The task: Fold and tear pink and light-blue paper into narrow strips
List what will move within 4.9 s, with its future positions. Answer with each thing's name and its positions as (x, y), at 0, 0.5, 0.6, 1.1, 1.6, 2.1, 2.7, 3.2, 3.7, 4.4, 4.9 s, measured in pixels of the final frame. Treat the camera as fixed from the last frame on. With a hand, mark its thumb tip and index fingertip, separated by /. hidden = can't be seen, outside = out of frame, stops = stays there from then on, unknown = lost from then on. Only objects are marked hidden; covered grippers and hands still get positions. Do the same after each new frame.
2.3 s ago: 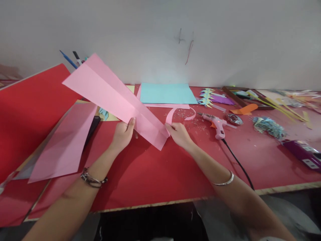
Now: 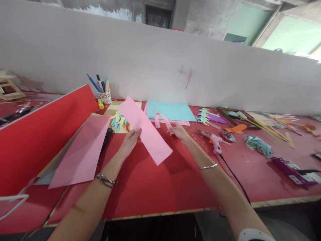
long pink paper sheet: (145, 129) (155, 143) (157, 146) (164, 161) (164, 162) (164, 163) (164, 163) (164, 165) (161, 165) stops
right hand: (169, 130)/(166, 125) (173, 134)/(173, 121) (173, 145)/(166, 142) (173, 172)/(172, 173) (173, 170)/(174, 174) (172, 168)/(177, 174) (173, 166)/(176, 172) (174, 170)/(178, 174) (161, 172)/(166, 175) (162, 170)/(167, 175) (162, 173)/(165, 176)

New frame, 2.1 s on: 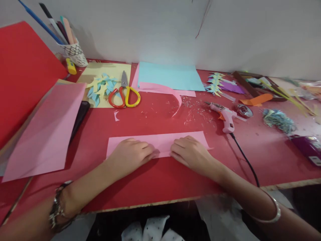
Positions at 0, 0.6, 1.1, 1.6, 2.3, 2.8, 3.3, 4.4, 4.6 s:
long pink paper sheet: (160, 145) (159, 145) (160, 148) (155, 148) stops
left hand: (157, 152)/(150, 155) (150, 153)/(141, 155) (141, 157)/(139, 159) (139, 161)/(137, 160) (130, 162)/(128, 161) (125, 168)/(129, 163) (125, 165)/(120, 173) (113, 164)/(109, 168) (122, 172)/(136, 159)
right hand: (170, 151)/(175, 156) (170, 149)/(174, 154) (172, 154)/(176, 157) (155, 156)/(162, 158) (157, 154)/(162, 159) (156, 158)/(161, 159) (148, 161)/(155, 162) (147, 158)/(157, 159) (148, 158)/(157, 159)

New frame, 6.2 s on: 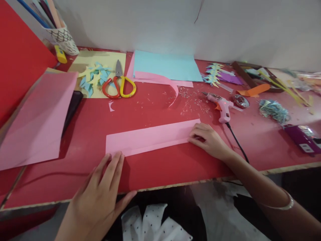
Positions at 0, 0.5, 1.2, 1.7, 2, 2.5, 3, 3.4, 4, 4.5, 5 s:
long pink paper sheet: (155, 137) (155, 137) (145, 138) (146, 139) (145, 139) (145, 140) (144, 140) (144, 141) (144, 137) stops
left hand: (131, 185)/(123, 155) (133, 188)/(125, 154) (163, 144)/(158, 146) (151, 146)/(140, 150) (145, 146)/(135, 151) (130, 149)/(122, 155) (109, 152)/(99, 159) (89, 154)/(97, 151) (164, 172)/(169, 145) (162, 175)/(169, 147) (157, 176)/(164, 148)
right hand: (188, 137)/(193, 142) (191, 135)/(198, 141) (185, 140)/(190, 146) (185, 139)/(192, 145) (186, 138)/(193, 145) (185, 136)/(194, 144) (186, 137)/(194, 144) (186, 137)/(195, 143) (188, 139)/(195, 145) (192, 138)/(196, 145) (200, 140)/(192, 136)

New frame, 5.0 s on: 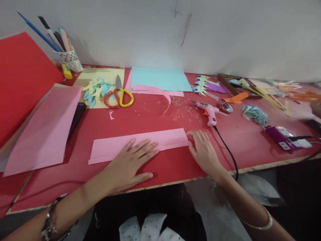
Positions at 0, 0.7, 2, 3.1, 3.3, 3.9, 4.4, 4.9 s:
long pink paper sheet: (140, 142) (141, 142) (142, 145) (143, 170) (145, 171) (130, 150) (151, 153) (144, 176)
left hand: (153, 176)/(159, 150) (148, 174)/(155, 151) (84, 176)/(95, 161) (134, 163)/(128, 166) (126, 157)/(118, 165) (93, 151)/(93, 159) (125, 154)/(130, 155) (145, 164)/(135, 171)
right hand: (190, 142)/(184, 139) (170, 171)/(168, 146) (180, 157)/(177, 146) (156, 156)/(157, 162) (173, 152)/(176, 158) (210, 131)/(207, 135) (166, 154)/(167, 157) (149, 165)/(164, 171)

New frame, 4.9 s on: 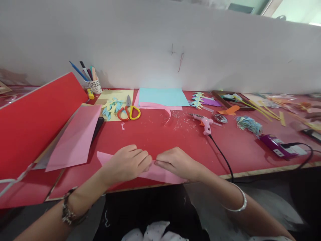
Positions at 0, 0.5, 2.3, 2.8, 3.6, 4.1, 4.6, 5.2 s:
long pink paper sheet: (149, 170) (158, 161) (138, 158) (117, 164) (152, 159) (150, 162) (146, 174) (134, 163)
left hand: (150, 159)/(143, 166) (119, 144)/(115, 150) unknown
right hand: (154, 162)/(165, 169) (171, 155)/(183, 162) (160, 149)/(158, 144) (147, 154)/(155, 161) (178, 151)/(182, 159) (161, 158)/(160, 163) (182, 157)/(182, 165) (156, 152)/(160, 158)

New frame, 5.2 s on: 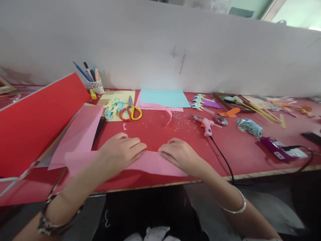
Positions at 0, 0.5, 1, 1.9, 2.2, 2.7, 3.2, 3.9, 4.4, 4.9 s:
long pink paper sheet: (135, 163) (142, 160) (158, 153) (152, 154) (152, 155) (151, 154) (155, 154) (154, 173) (157, 172) (157, 172)
left hand: (143, 151)/(140, 155) (135, 146)/(130, 154) (115, 137)/(117, 136) (145, 157)/(148, 159) (132, 156)/(129, 162) (111, 161)/(115, 163) (109, 164)/(113, 164) (145, 124)/(147, 124) (150, 122)/(152, 128) unknown
right hand: (157, 153)/(161, 158) (163, 149)/(165, 154) (177, 146)/(180, 152) (158, 159)/(160, 161) (168, 155)/(170, 159) (189, 152)/(192, 157) (192, 153)/(192, 156) (158, 124)/(156, 127) (154, 126)/(158, 129) (158, 127)/(161, 130)

